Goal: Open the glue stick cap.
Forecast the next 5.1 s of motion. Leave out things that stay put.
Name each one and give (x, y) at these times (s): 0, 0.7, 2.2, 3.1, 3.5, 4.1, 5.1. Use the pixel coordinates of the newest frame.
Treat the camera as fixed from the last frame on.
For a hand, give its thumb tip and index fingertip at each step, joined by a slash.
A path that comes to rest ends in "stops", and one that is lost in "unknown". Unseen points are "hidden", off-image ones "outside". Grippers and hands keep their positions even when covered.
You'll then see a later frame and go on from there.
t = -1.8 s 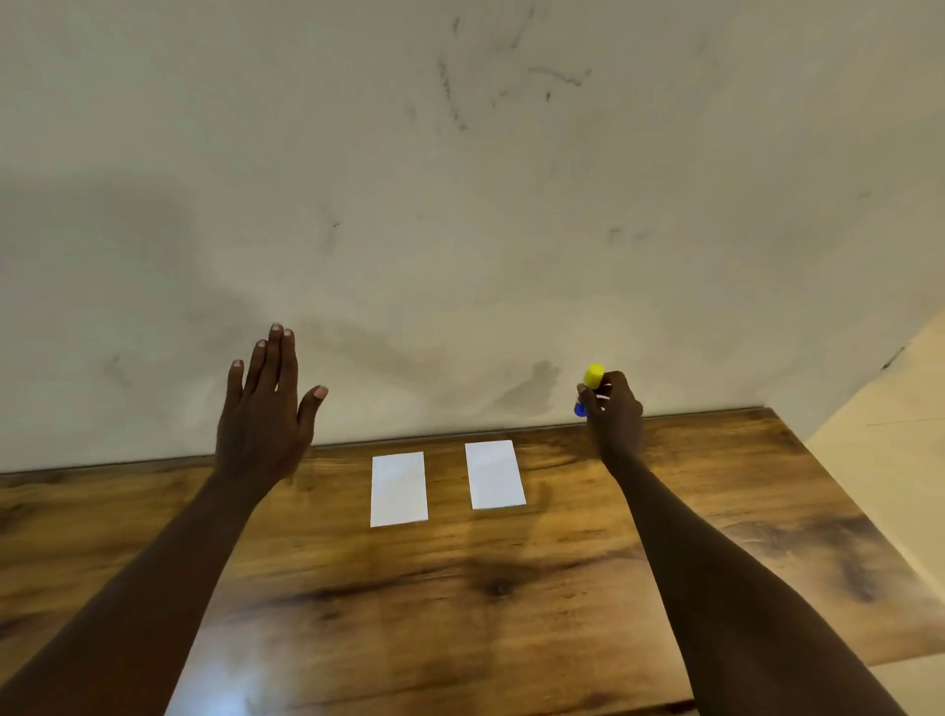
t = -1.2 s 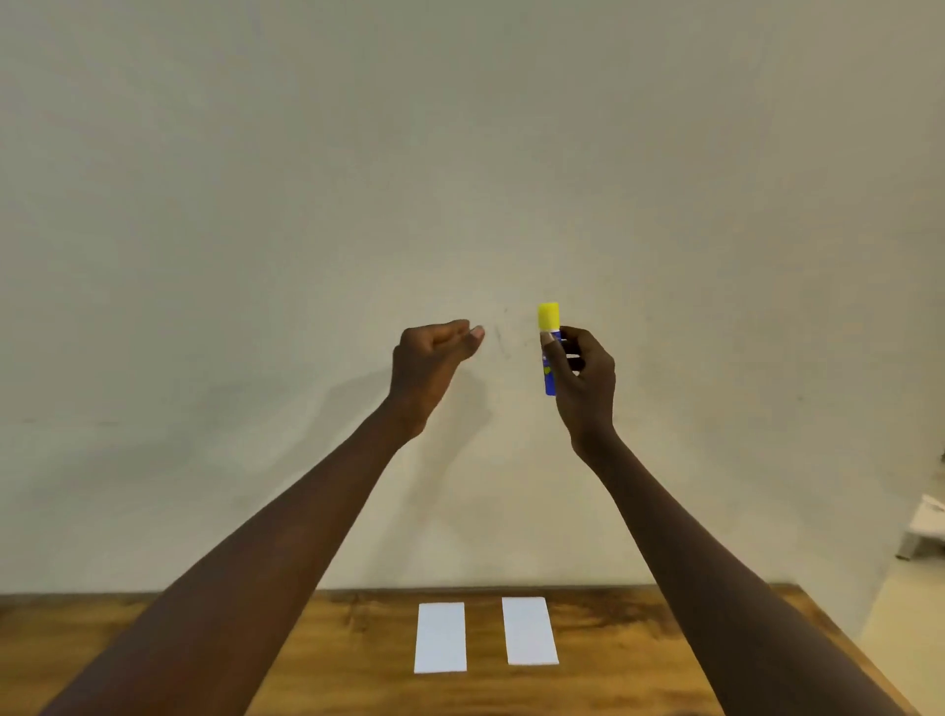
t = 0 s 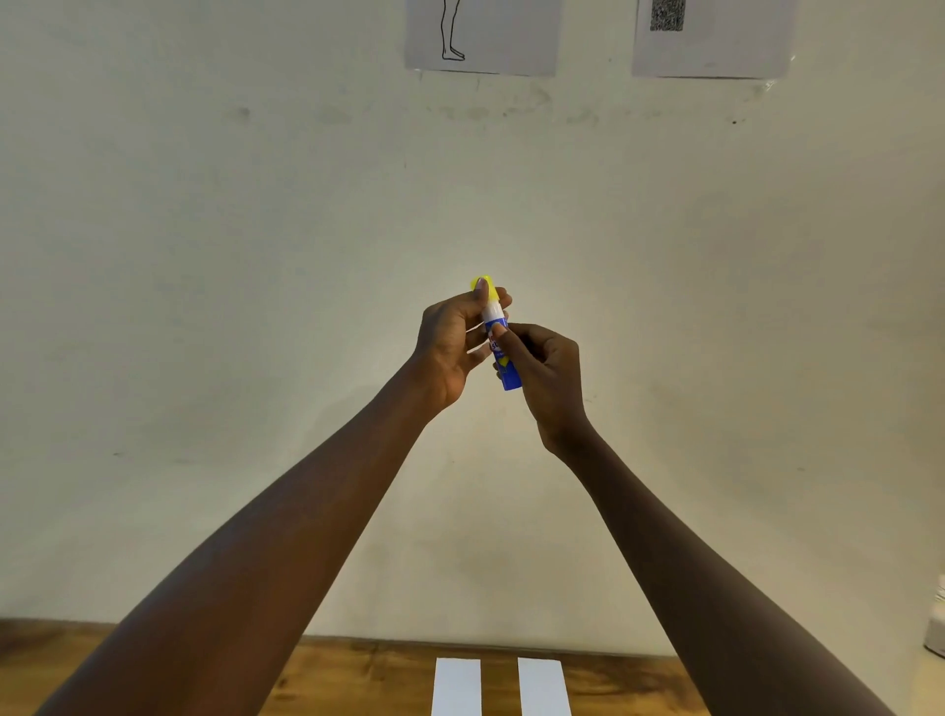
blue glue stick: (502, 345) (511, 350) (514, 329) (515, 331) (513, 338) (509, 340) (507, 489)
yellow glue stick cap: (483, 288) (491, 295) (455, 295) (462, 290) (463, 294) (460, 295) (460, 455)
left hand: (482, 287)/(503, 297) (495, 295)/(510, 304) (505, 299)/(479, 293) (508, 301)/(484, 293) (512, 306)/(485, 296) (510, 311)/(481, 299) (506, 468)/(480, 456)
right hand: (502, 329)/(492, 333) (515, 331)/(499, 342) (524, 350)/(540, 325) (500, 359)/(538, 325) (496, 365)/(555, 322) (495, 374)/(532, 336) (498, 502)/(515, 471)

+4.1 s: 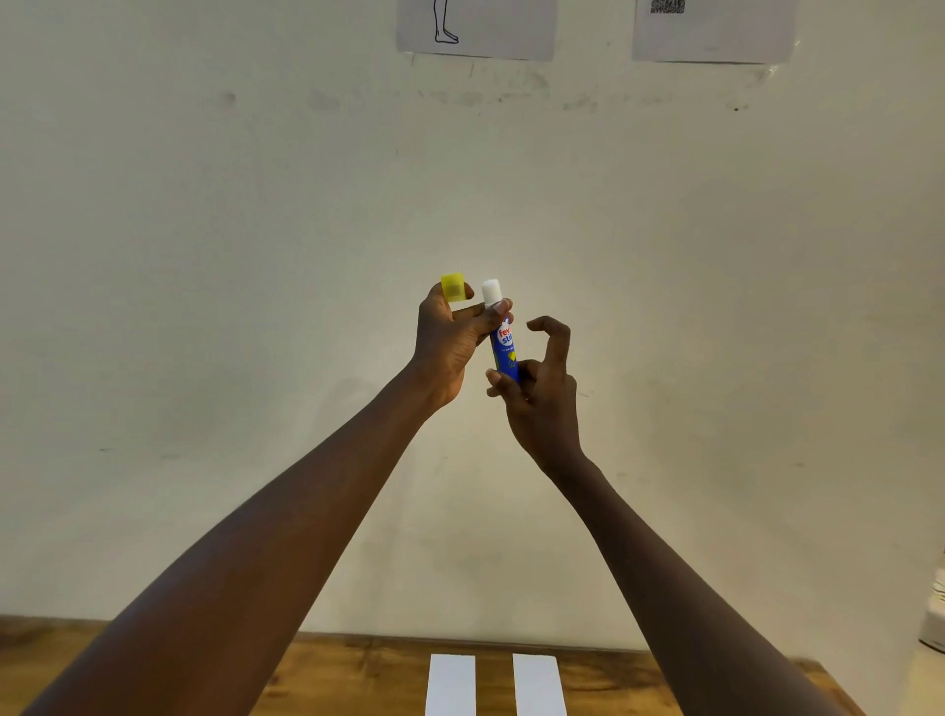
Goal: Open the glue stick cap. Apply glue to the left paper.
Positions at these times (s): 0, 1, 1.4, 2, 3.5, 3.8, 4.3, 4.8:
blue glue stick: (502, 334) (502, 484) (493, 596) (480, 651) (480, 706) outside outside outside
yellow glue stick cap: (452, 286) (453, 451) (439, 575) (411, 665) (411, 706) (413, 712) (414, 706) (412, 700)
white paper slip: (450, 687) (450, 687) (450, 687) (452, 687) outside outside outside outside
left hand: (504, 304)/(474, 291) (500, 465)/(473, 453) (470, 587)/(455, 577) (433, 697)/(405, 661) outside/(406, 677) outside/(408, 691) outside/(414, 675) outside/(408, 665)
right hand: (488, 368)/(526, 329) (491, 500)/(509, 468) (489, 608)/(488, 588) (475, 654)/(480, 642) (464, 702)/(463, 693) outside/(462, 704) outside outside

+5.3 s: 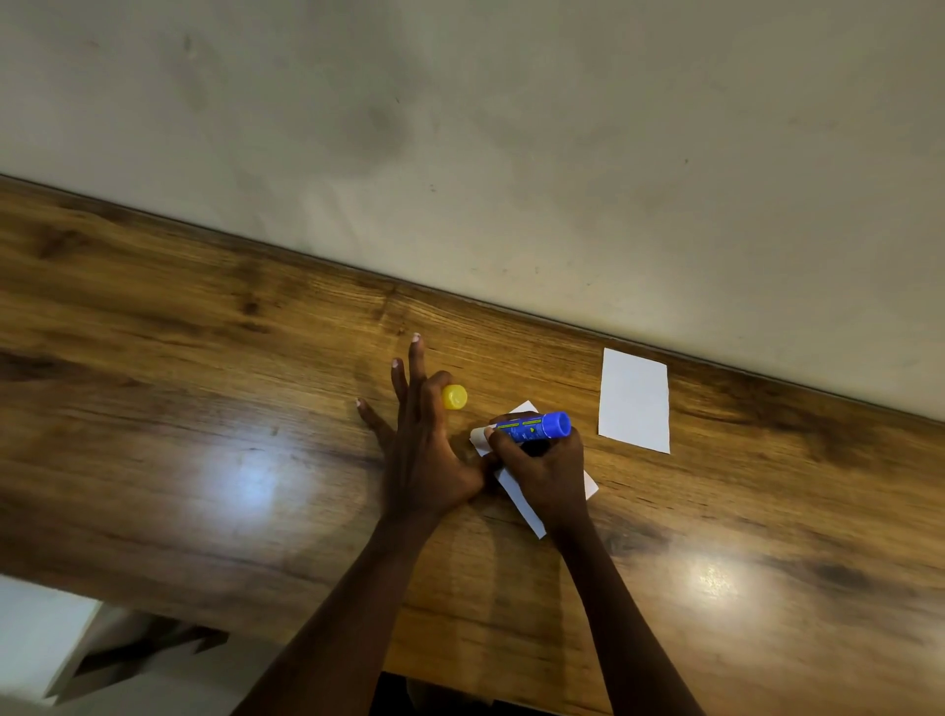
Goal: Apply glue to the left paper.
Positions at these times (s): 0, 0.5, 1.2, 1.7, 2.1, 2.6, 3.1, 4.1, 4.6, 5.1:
blue glue stick: (524, 430) (553, 415) (609, 431) (563, 472) (561, 436) (521, 433) (561, 427) (543, 470) (551, 456) (549, 435)
left hand: (503, 448)/(462, 370) (512, 453)/(464, 372) (509, 451)/(462, 364) (517, 445)/(467, 358) (515, 452)/(465, 360) (513, 451)/(465, 360) (510, 456)/(465, 361) (519, 451)/(468, 361) (520, 461)/(473, 361) (519, 462)/(471, 362)
right hand: (488, 433)/(502, 430) (520, 412)/(533, 409) (570, 416)/(583, 397) (540, 490)/(536, 442) (535, 418)/(535, 404) (493, 433)/(509, 424) (532, 426)/(548, 419) (513, 482)/(538, 437) (552, 507)/(519, 440) (527, 431)/(527, 426)

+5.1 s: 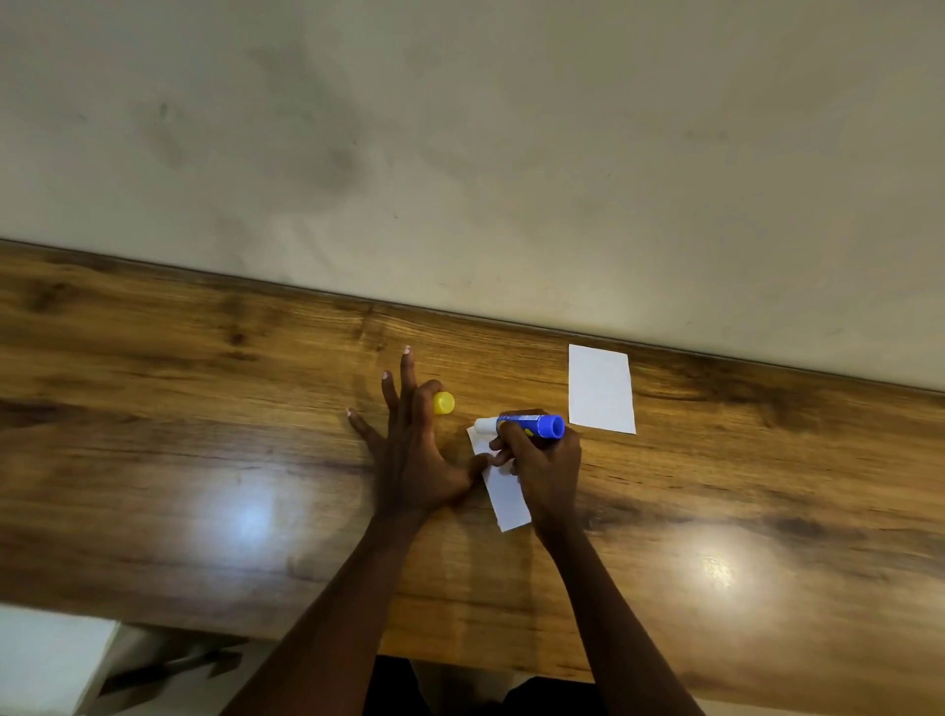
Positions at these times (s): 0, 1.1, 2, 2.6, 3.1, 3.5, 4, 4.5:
blue glue stick: (523, 427) (576, 421) (559, 436) (517, 435) (549, 430) (595, 438) (613, 443) (555, 503)
white paper slip: (506, 475) (519, 472) (514, 461) (506, 459) (517, 460) stops
right hand: (503, 426)/(502, 421) (552, 426)/(565, 402) (535, 420)/(526, 405) (491, 427)/(499, 429) (532, 422)/(538, 427) (574, 429)/(582, 437) (589, 435)/(599, 424) (535, 500)/(543, 455)

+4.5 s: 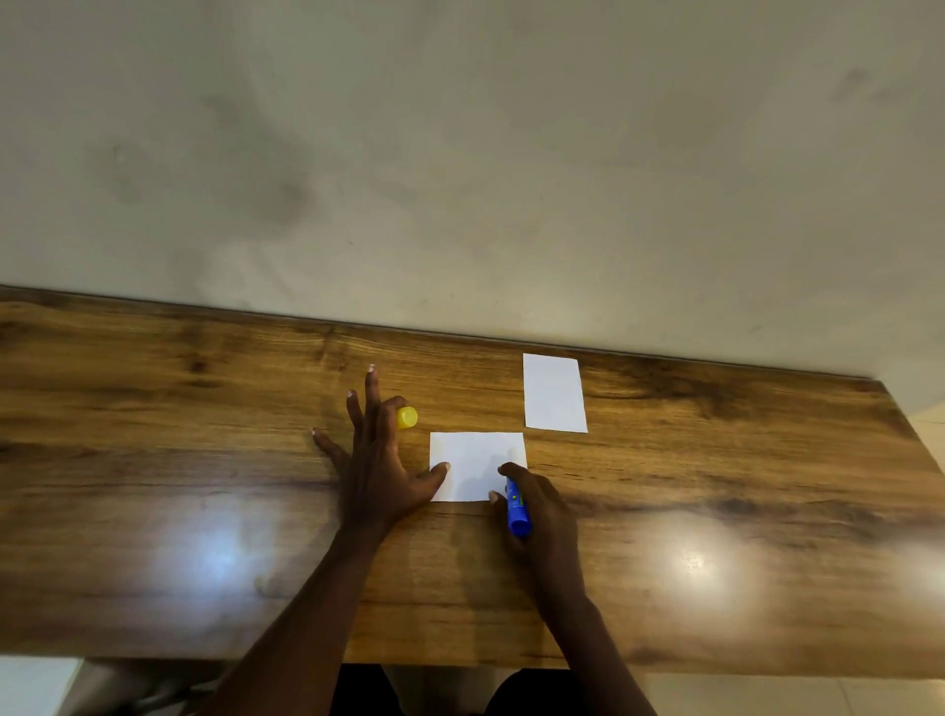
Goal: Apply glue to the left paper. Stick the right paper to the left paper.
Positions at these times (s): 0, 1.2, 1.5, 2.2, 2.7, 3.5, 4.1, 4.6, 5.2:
blue glue stick: (515, 502) (582, 486) (628, 469) (722, 437) stops
yellow glue stick cap: (406, 418) (431, 453) (500, 426) (637, 436) (642, 443) stops
white paper slip: (554, 393) (554, 393) (554, 393) (554, 393) (554, 393) (554, 390) (530, 410) (508, 443) (526, 444)
left hand: (449, 459)/(403, 386) (450, 455)/(443, 434) (520, 426)/(510, 405) (651, 439)/(636, 413) (658, 460)/(638, 415) (482, 407)/(472, 380) (445, 433)/(432, 408) (466, 483)/(429, 450) (449, 468)/(426, 419)
right hand: (496, 501)/(502, 458) (559, 478)/(565, 453) (620, 467)/(620, 444) (705, 446)/(739, 411) (715, 476)/(755, 433) (549, 408)/(589, 396) (537, 437)/(533, 415) (532, 448)/(536, 421) (546, 453)/(556, 430)

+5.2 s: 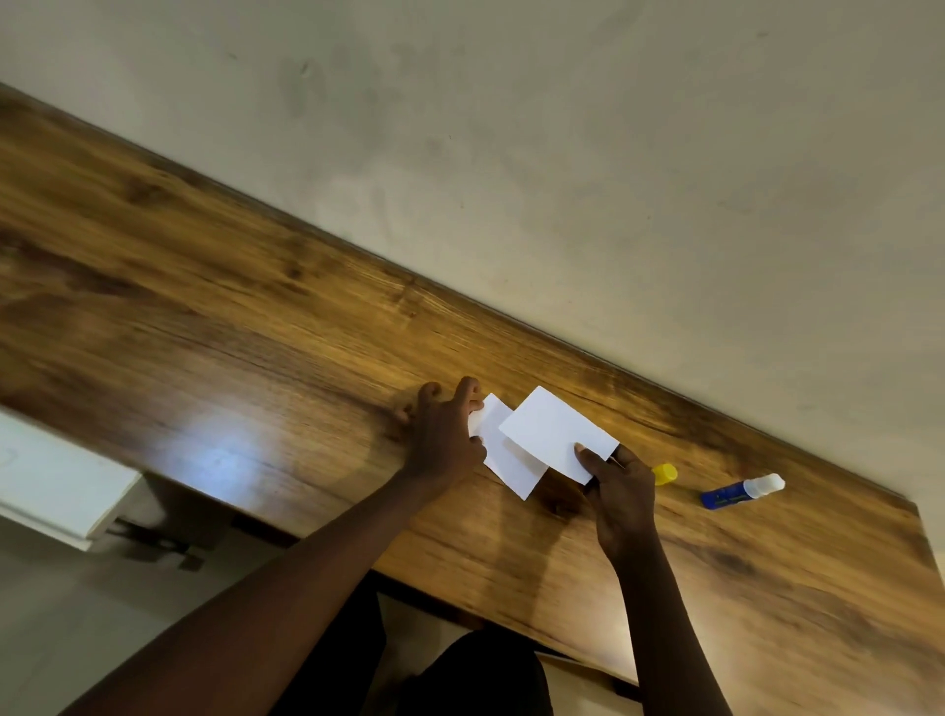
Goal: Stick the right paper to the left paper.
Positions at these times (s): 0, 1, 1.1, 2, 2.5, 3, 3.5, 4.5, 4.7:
white paper slip: (508, 449) (507, 470) (508, 471) (515, 487) hidden hidden hidden hidden hidden
white paper slip: (558, 435) (515, 437) (515, 436) (511, 438) (511, 443) (514, 439) (518, 449) (508, 466) (512, 467)
left hand: (481, 434)/(475, 384) (459, 434)/(453, 396) (467, 435)/(455, 397) (476, 434)/(473, 391) (477, 435)/(487, 401) (491, 436)/(500, 390) (480, 440)/(497, 393) (498, 475)/(514, 422) (500, 475)/(511, 423)
right hand: (575, 448)/(588, 433) (532, 448)/(547, 435) (532, 449)/(548, 436) (524, 456)/(544, 451) (530, 457)/(545, 439) (491, 454)/(513, 409) (528, 474)/(558, 456) (560, 505)/(553, 470) (499, 517)/(513, 476)

